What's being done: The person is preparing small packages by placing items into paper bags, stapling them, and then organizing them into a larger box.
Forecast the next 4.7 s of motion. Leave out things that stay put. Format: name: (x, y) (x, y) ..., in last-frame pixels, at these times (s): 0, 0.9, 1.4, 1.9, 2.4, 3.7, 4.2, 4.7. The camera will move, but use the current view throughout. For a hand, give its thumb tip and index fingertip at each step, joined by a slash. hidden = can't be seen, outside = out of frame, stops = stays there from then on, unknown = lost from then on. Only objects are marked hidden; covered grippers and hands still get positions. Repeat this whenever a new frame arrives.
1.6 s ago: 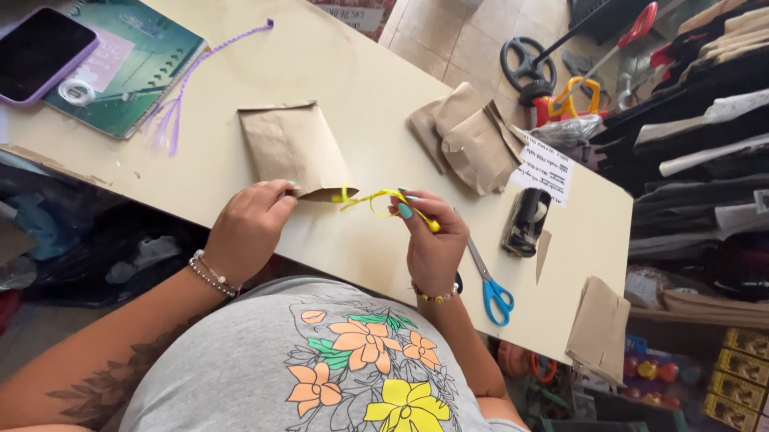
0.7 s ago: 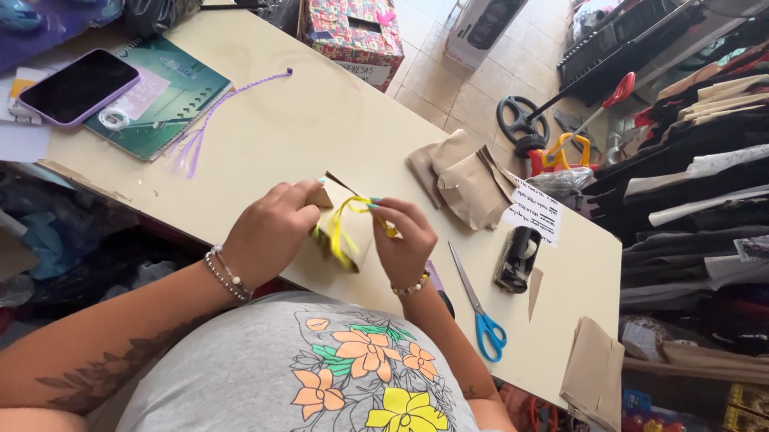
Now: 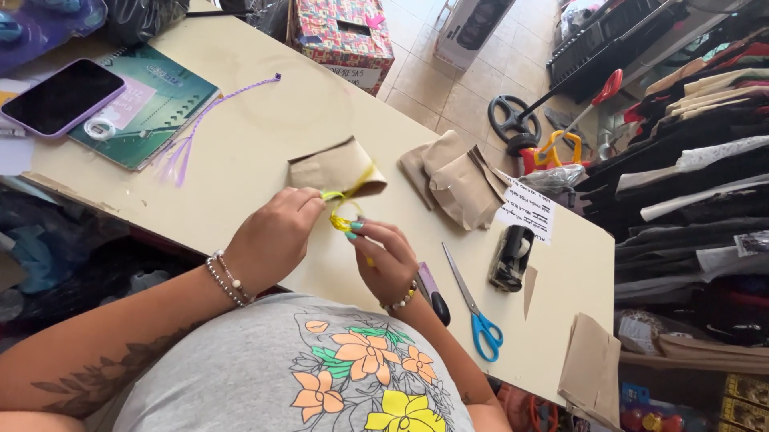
brown paper bag: (336, 170) (320, 176) (330, 188) (326, 225) (321, 219) (317, 234) (339, 242) (379, 240)
yellow braided bracelet: (344, 216) (329, 227) (313, 193) hidden hidden hidden hidden hidden
purple and black stapler: (433, 294) (433, 294) (433, 294) (433, 294) (433, 294) (433, 294) (435, 274) (414, 229)
left hand: (300, 216)/(320, 205) (312, 221)/(321, 197) (306, 204)/(311, 171) (303, 250)/(304, 190) (280, 247)/(295, 250) (292, 289)/(294, 264) (328, 255)/(327, 248) (381, 245)/(381, 235)
right hand: (354, 231)/(347, 238) (335, 233)/(329, 240) (342, 221)/(330, 177) (363, 243)/(367, 231) (343, 263)/(337, 258) (343, 274)/(362, 253) (452, 257)/(462, 252) (425, 205)/(425, 198)

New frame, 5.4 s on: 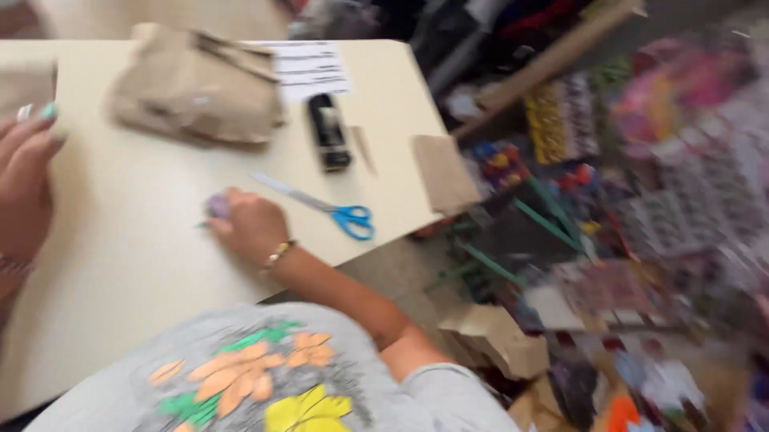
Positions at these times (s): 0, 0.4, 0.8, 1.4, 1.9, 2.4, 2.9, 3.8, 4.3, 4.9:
brown paper bag: (26, 86) (74, 133) (25, 162) stops
purple and black stapler: (220, 209) (237, 227) stops
brown paper bag: (445, 173) (440, 164) (381, 146) (106, 253) (55, 296) (88, 271) stops
brown paper bag: hidden hidden (387, 175) (342, 215) stops
purple braided bracelet: outside outside outside outside outside outside outside outside (33, 368) (28, 383)
left hand: (68, 153)/(60, 138) (105, 202)/(110, 189) outside outside outside outside outside (55, 359)/(72, 328) (91, 352)/(94, 328) (81, 347)/(94, 332)
right hand: (210, 224)/(221, 211) (418, 186)/(439, 178) (386, 176)/(387, 168) (141, 280)/(140, 266) (5, 310)/outside outside outside (99, 321)/(93, 327) (133, 295)/(129, 300) (133, 308)/(102, 267)

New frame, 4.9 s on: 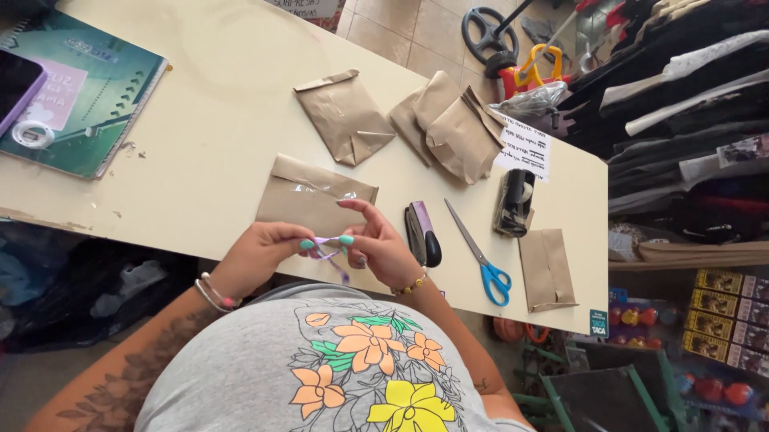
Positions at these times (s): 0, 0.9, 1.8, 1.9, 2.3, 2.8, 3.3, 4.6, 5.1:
brown paper bag: (315, 199) (315, 199) (315, 199) (315, 199) (315, 199) (294, 214) (316, 217) (367, 197) (336, 181)
purple braided bracelet: (327, 247) (316, 228) (326, 224) (322, 228) (346, 211) (367, 206) (379, 208) hidden hidden
left hand: (308, 244)/(319, 240) (313, 227)/(314, 219) (308, 246)/(312, 237) (315, 248)/(316, 243) (281, 224)/(243, 198) (250, 211)/(257, 183) (286, 213)/(275, 169) (350, 215)/(353, 209) (326, 205)/(325, 183)
right hand: (344, 240)/(342, 202) (323, 235)/(320, 231) (330, 240)/(327, 205) (321, 249)/(317, 214) (349, 206)/(343, 202) (365, 198)/(358, 205) (373, 211)/(374, 204) (412, 199)/(406, 163) (368, 211)/(365, 197)

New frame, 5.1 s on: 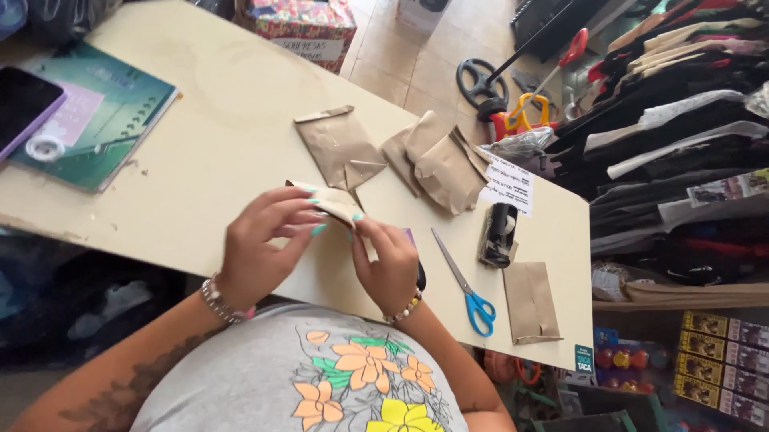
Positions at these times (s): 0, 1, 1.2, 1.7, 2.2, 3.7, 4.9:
purple and black stapler: (416, 258) (416, 258) (416, 258) (416, 258) (416, 258) (437, 225) (405, 253)
brown paper bag: (328, 204) (314, 237) (310, 233) (311, 236) (307, 239) (352, 245) (348, 148)
left hand: (316, 224)/(317, 203) (302, 265)/(303, 260) (300, 275)/(299, 270) (287, 266)/(283, 261) (287, 294)/(288, 278) (348, 230)/(350, 220) outside
right hand: (356, 233)/(354, 219) (334, 270)/(333, 267) (329, 274)/(324, 272) (329, 276)/(329, 260) (325, 275)/(342, 257) (455, 211)/(444, 201) (333, 238)/(335, 222)

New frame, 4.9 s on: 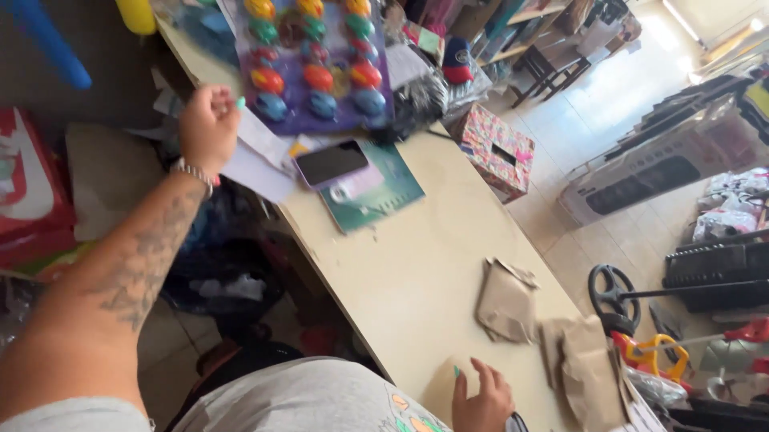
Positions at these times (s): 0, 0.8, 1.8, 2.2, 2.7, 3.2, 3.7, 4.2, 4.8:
brown paper bag: outside outside outside outside outside outside outside outside (481, 376)
blister pack of toy eggs: (312, 58) outside (285, 35) (285, 35) (285, 35) hidden hidden hidden hidden
small white earring card: hidden hidden hidden outside (381, 192) outside outside outside (493, 416)
left hand: (234, 105)/(229, 92) outside/(217, 7) (206, 64)/(213, 61) (200, 68)/(206, 68) unknown
right hand: (462, 373)/(473, 361) (244, 66)/(241, 59) (208, 57)/(215, 58) (267, 6)/(259, 15) (386, 232)/(388, 211) outside outside outside (484, 410)/(492, 427)

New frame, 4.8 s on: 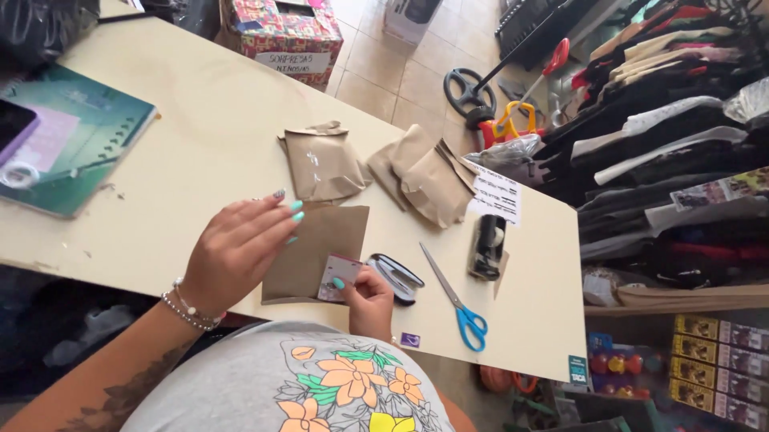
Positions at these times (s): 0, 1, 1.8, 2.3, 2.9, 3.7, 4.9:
brown paper bag: (315, 253) (315, 264) (314, 269) (316, 249) (314, 224) (265, 244) (259, 253)
small white earring card: (341, 278) (341, 223) (336, 246) hidden hidden hidden hidden
left hand: (291, 235)/(301, 223) (314, 242)/(307, 231) (314, 253)/(305, 239) (295, 243)/(286, 245) (291, 233)/(295, 224) (230, 273)/(238, 275) (222, 300)/(233, 293)
right hand: (331, 280)/(345, 288) (351, 228)/(353, 230) (358, 239)/(347, 236) (348, 254)/(346, 226) (323, 239)/(339, 212) (280, 277)/(281, 271) (280, 293)/(282, 282)

